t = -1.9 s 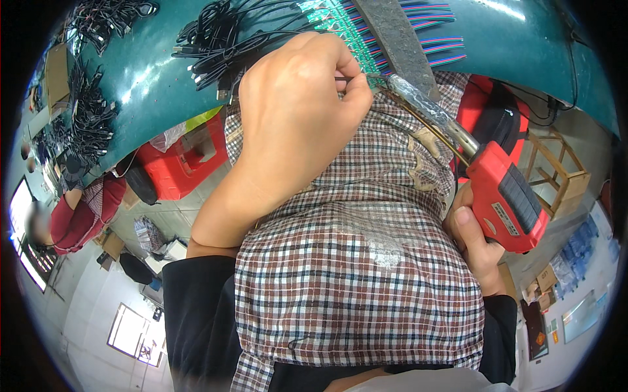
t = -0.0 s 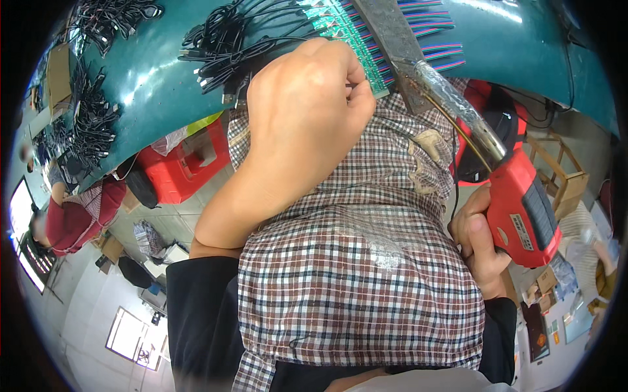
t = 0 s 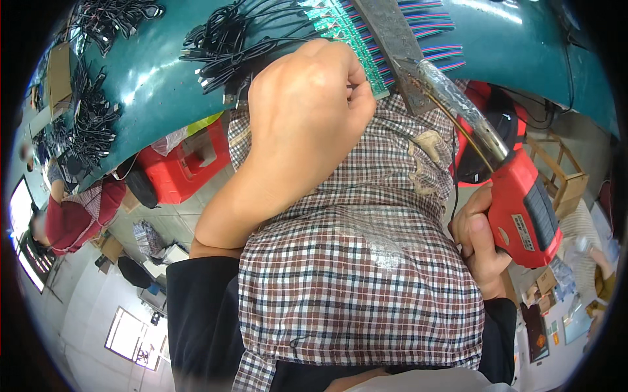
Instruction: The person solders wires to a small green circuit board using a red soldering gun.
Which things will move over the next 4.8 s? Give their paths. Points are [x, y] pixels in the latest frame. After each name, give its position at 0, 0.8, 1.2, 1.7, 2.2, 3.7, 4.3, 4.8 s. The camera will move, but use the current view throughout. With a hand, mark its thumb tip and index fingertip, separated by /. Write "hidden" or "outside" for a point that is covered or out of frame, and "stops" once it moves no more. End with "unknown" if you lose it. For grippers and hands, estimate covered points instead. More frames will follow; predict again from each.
red soldering gun: [516, 196] [533, 168] [534, 157] [536, 157] [503, 101] [490, 193] [502, 200] [499, 200]
black USB cable: hidden [146, 29] [177, 63] [202, 74] [343, 140] [339, 90] [340, 91] [345, 92]
left hand: [353, 82]/[346, 80] [168, 22]/[161, 26] [179, 68]/[158, 70] [227, 58]/[226, 61] [385, 138]/[376, 131] [359, 85]/[347, 85] [358, 89]/[344, 89] [363, 95]/[350, 88]
right hand: [464, 215]/[468, 210] [493, 182]/[487, 167] [490, 171]/[484, 159] [473, 173]/[480, 148] [403, 144]/[440, 83] [453, 212]/[458, 205] [459, 219]/[466, 201] [458, 221]/[463, 207]

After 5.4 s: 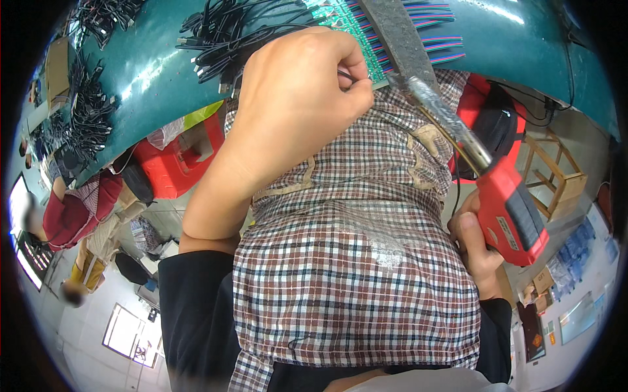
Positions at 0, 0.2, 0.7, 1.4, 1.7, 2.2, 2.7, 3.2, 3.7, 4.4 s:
red soldering gun: [505, 201] [529, 205] [562, 104] outside [518, 72] [585, 119] [566, 117] [551, 134] [565, 148] [581, 144]
dark metal bar with red end: [398, 39] [398, 39] [398, 39] outside [415, 5] [505, 30] [485, 29] [472, 37] [490, 40] [464, 23]
green circuit board with black cables and colored wires: [353, 29] [353, 29] [353, 29] [346, 23] [338, 16] [72, 114] [85, 90] [74, 106] stops
black USB cable: [346, 76] [348, 77] [352, 82] [323, 90] hidden hidden hidden hidden hidden hidden
left hand: [357, 80]/[350, 74] [358, 79]/[352, 74] [359, 82]/[350, 78] outside outside [41, 138]/[42, 121] [76, 91]/[70, 95] unknown
right hand: [459, 217]/[464, 205] [477, 210]/[479, 210] [492, 100]/[507, 70] [385, 35]/outside [418, 47]/[458, 25] [501, 63]/[546, 67] [477, 72]/[531, 65] [462, 87]/[527, 85] [473, 91]/[540, 83] [455, 86]/[526, 66]

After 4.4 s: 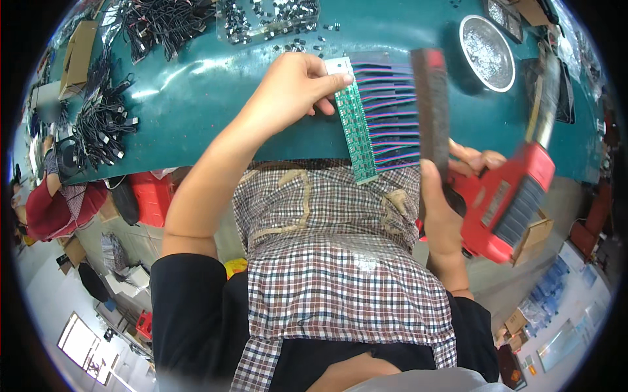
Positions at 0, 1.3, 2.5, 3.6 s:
red soldering gun: [510, 194] [479, 147] [489, 187] [474, 178]
dark metal bar with red end: [433, 122] [394, 118] [400, 128] [400, 128]
left hand: [354, 83]/[339, 93] [326, 54]/[319, 49] [327, 80]/[326, 70] [325, 82]/[327, 73]
right hand: [421, 165]/[472, 149] [406, 153]/[462, 135] [426, 223]/[446, 171] [423, 206]/[432, 196]

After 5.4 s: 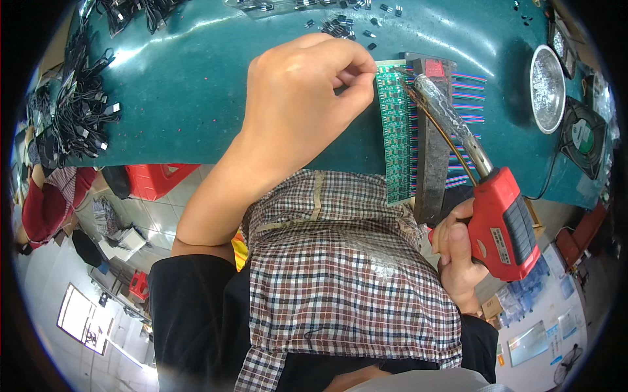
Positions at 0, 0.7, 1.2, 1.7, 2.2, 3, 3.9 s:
red soldering gun: [500, 213] [504, 210] [508, 222] [513, 225] [517, 229] [511, 229] [491, 216]
handful of small black connectors: hidden hidden outside outside [347, 23] [341, 19] [341, 19]
small black connector: hidden hidden hidden hidden hidden [317, 56] [381, 79]
left hand: [357, 73]/[361, 66] [361, 71]/[363, 66] outside outside [341, 27]/[346, 11] [311, 61]/[303, 48] [367, 85]/[369, 73]
right hand: [448, 226]/[452, 217] [452, 218]/[456, 217] [462, 224]/[466, 223] [472, 225]/[468, 223] [475, 230]/[469, 232] [466, 234]/[464, 231] [444, 227]/[448, 213]

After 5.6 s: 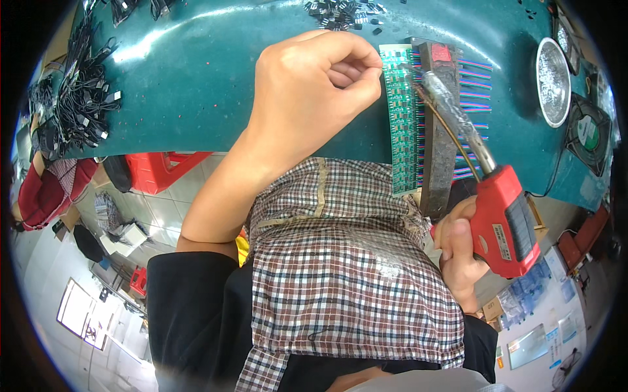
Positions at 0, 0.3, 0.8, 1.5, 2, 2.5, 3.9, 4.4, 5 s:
red soldering gun: [502, 211] [509, 216] [506, 212] [503, 215] [498, 218] [491, 215] [499, 218] [566, 189] [565, 238]
small black connector: hidden hidden [331, 37] [384, 72] [388, 81] [386, 80] hidden [380, 76] [380, 76]
left hand: [368, 71]/[371, 60] [347, 53]/[349, 41] [325, 50]/[319, 44] [372, 80]/[368, 71] [373, 85]/[376, 75] [369, 83]/[376, 74] unknown
right hand: [450, 221]/[455, 211] [458, 220]/[463, 203] [456, 217]/[460, 200] [455, 218]/[462, 202] [451, 224]/[457, 206] [443, 222]/[450, 223] [451, 226]/[454, 223] [546, 194]/[549, 183] [535, 218]/[543, 198]

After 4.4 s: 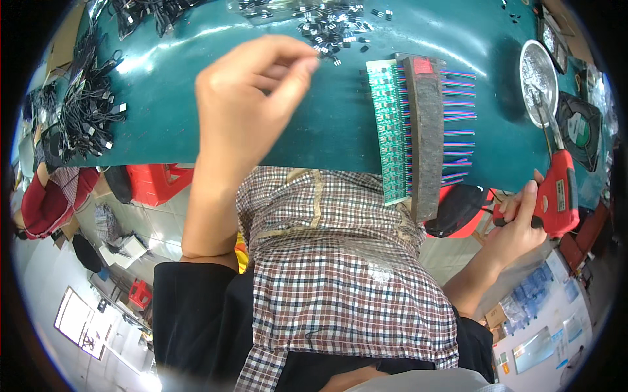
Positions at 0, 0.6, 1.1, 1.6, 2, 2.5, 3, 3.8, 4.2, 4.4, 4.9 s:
red soldering gun: [557, 186] [558, 235] [504, 238] [479, 222] [477, 221] [478, 224] [477, 226] [490, 228] [493, 231] [493, 231] [482, 230]
small black connector: hidden [319, 60] [369, 109] [370, 107] [371, 106] [371, 106] [371, 106] [364, 102] stops
small black connector: hidden hidden hidden hidden hidden hidden hidden [334, 63] [330, 58] [354, 93] [372, 114]
left hand: [312, 68]/[312, 59] [315, 66]/[306, 61] [357, 110]/[359, 100] unknown
right hand: [537, 194]/[539, 183] [526, 218]/[533, 198] [463, 244]/[469, 216] [432, 236]/[439, 227] [431, 235]/[439, 233] [431, 236]/[435, 234] [431, 240]/[436, 236] [444, 237]/[445, 236] [446, 238]/[446, 233] [446, 238]/[446, 235] [437, 242]/[440, 231]

